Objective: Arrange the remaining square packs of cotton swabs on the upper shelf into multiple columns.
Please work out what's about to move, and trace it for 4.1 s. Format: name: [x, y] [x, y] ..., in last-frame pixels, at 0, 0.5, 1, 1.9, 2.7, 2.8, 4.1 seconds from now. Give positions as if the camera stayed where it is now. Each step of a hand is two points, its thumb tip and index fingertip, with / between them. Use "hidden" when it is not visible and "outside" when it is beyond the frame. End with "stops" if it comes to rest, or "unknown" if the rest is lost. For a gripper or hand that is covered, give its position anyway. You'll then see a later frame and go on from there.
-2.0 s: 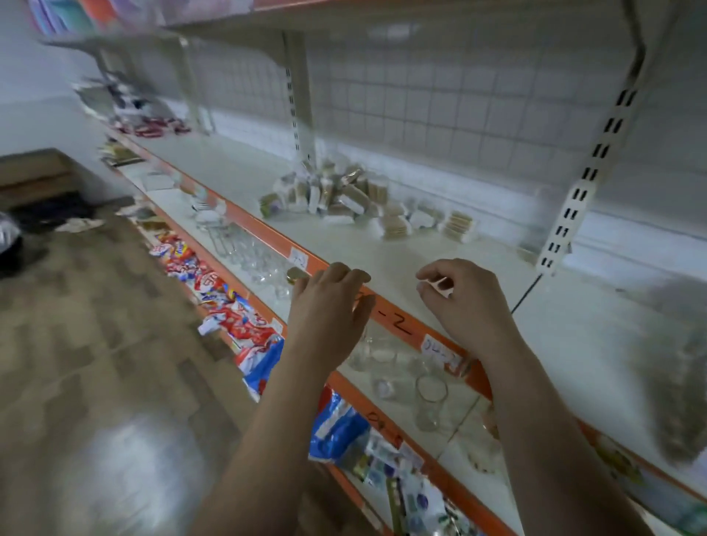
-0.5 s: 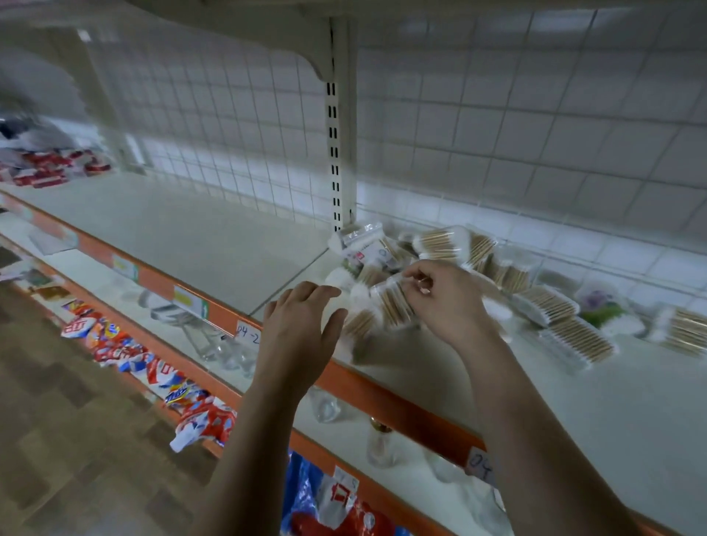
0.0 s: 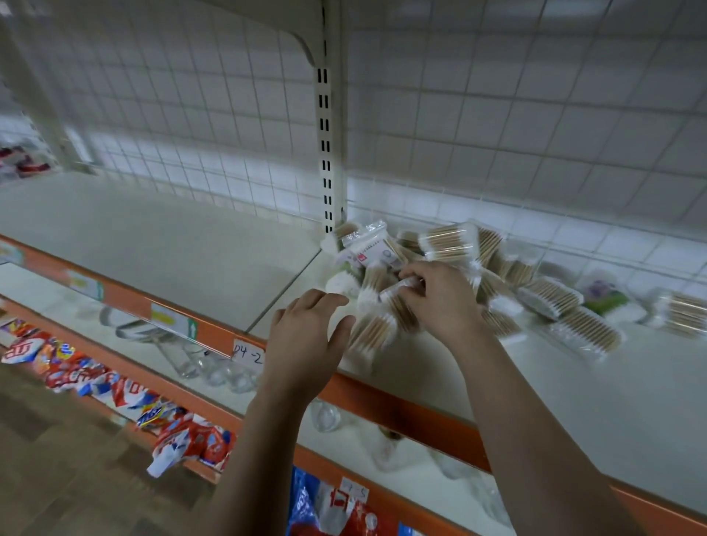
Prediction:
heart-shaped cotton swab tub: [402, 304] [425, 302] [460, 319] outside hidden hidden hidden
heart-shaped cotton swab tub: [370, 336] [375, 331] [384, 329] outside hidden hidden hidden
left hand: [351, 314]/[346, 303] [379, 319]/[367, 312] [401, 337]/[378, 321] outside unknown
right hand: [400, 288]/[398, 274] [426, 290]/[437, 281] [454, 312]/[465, 282] outside unknown

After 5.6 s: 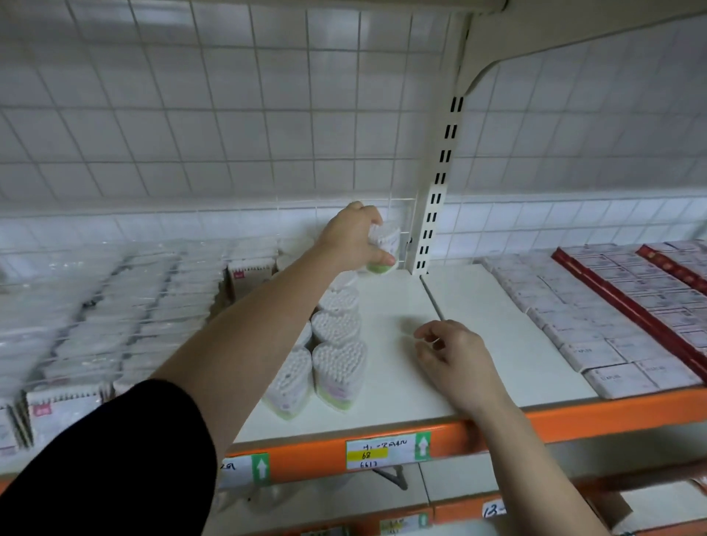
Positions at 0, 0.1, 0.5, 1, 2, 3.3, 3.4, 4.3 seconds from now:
heart-shaped cotton swab tub: [381, 248] [377, 250] [376, 264] [373, 262] [372, 258] hidden hidden hidden
left hand: [394, 263]/[381, 223] [391, 264]/[378, 226] [385, 276]/[379, 241] [375, 271]/[367, 239] [377, 258]/[373, 240] [176, 262]/[170, 268] [89, 286]/[87, 291] outside
right hand: [421, 347]/[415, 338] [422, 344]/[416, 335] [419, 334]/[413, 325] [419, 333]/[414, 325] [418, 337]/[412, 330] [268, 284]/[256, 275] [201, 296]/[188, 287] outside

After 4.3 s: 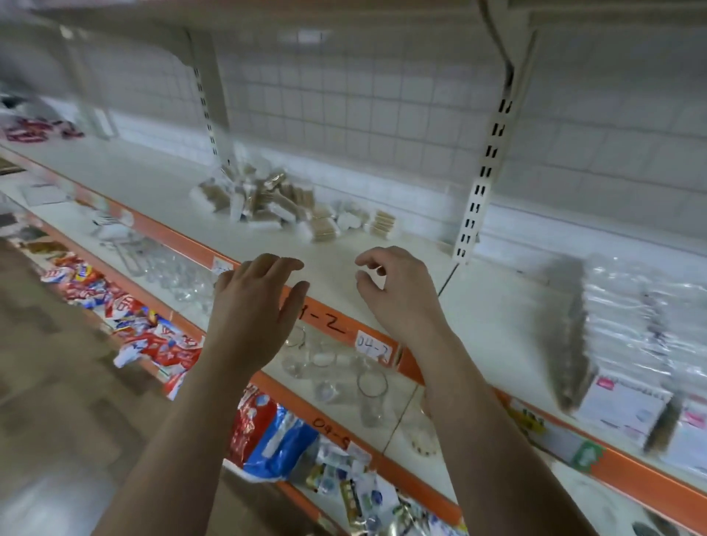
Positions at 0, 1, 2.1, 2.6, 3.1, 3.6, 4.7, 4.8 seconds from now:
square cotton swab pack: hidden [219, 191] [226, 196] [236, 203] [241, 207] [240, 198] [375, 289] [400, 309]
square cotton swab pack: hidden hidden [240, 197] [245, 196] [259, 201] [254, 193] [413, 353] [438, 388]
left hand: [304, 281]/[299, 268] [218, 197]/[221, 191] [220, 190]/[227, 183] [238, 196]/[241, 182] [243, 203]/[245, 191] [245, 192]/[250, 181] [387, 285]/[399, 262] [413, 305]/[427, 279]
right hand: [358, 271]/[352, 259] [257, 196]/[258, 191] [243, 185]/[247, 185] [249, 186]/[254, 186] [263, 191]/[270, 187] [253, 184]/[260, 200] [419, 352]/[430, 359] [445, 384]/[475, 370]

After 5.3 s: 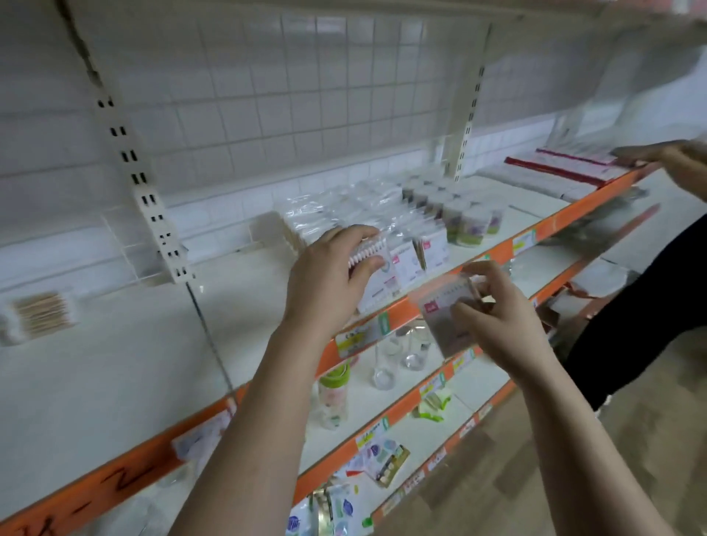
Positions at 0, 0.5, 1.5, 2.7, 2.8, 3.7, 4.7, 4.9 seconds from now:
square cotton swab pack: [373, 272] [417, 181] [409, 158] [425, 163] [425, 163] [427, 185] [421, 198] [424, 198]
square cotton swab pack: [450, 315] [493, 217] [404, 184] [397, 195] [399, 193] hidden hidden hidden
left hand: [380, 256]/[376, 231] [416, 169]/[413, 154] [392, 160]/[384, 156] [412, 161]/[400, 160] [410, 163]/[402, 159] [417, 182]/[408, 175] [406, 190]/[398, 186] [398, 174]/[388, 182]
right hand: [459, 311]/[457, 276] [490, 210]/[488, 188] [407, 174]/[403, 172] [406, 185]/[394, 187] [408, 184]/[395, 184] [439, 172]/[432, 173] [438, 176]/[431, 177] [426, 180]/[418, 180]

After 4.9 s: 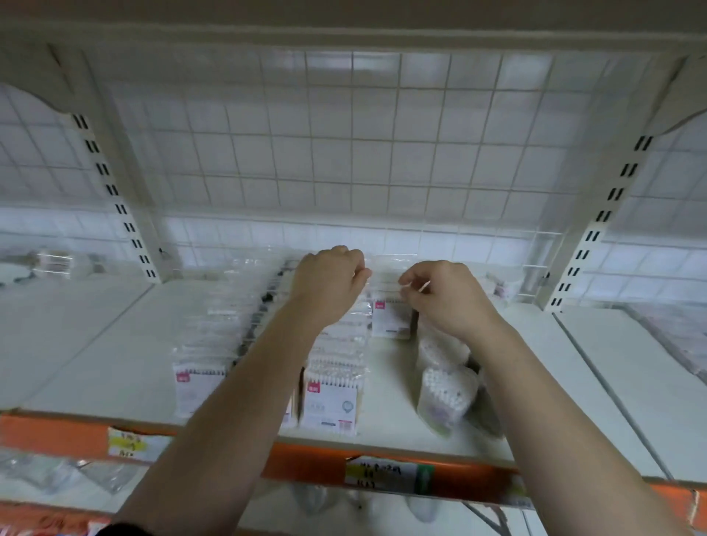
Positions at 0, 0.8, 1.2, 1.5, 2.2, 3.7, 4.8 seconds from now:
left hand: [366, 267]/[356, 271] outside outside outside outside outside outside
right hand: [406, 291]/[398, 285] outside outside outside outside outside outside

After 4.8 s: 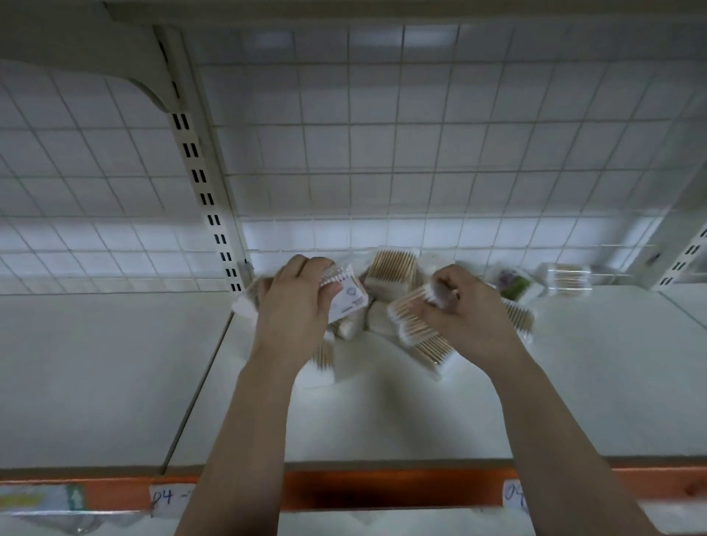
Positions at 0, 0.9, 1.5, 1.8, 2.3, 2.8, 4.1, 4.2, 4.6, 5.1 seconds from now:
square cotton swab pack: [342, 294] outside outside outside outside outside outside outside outside outside
heart-shaped cotton swab tub: [421, 313] outside outside outside outside outside outside outside outside outside
left hand: [333, 280]/[329, 263] outside outside outside outside outside outside outside outside outside
right hand: [409, 305]/[433, 290] outside outside outside outside outside outside outside outside outside

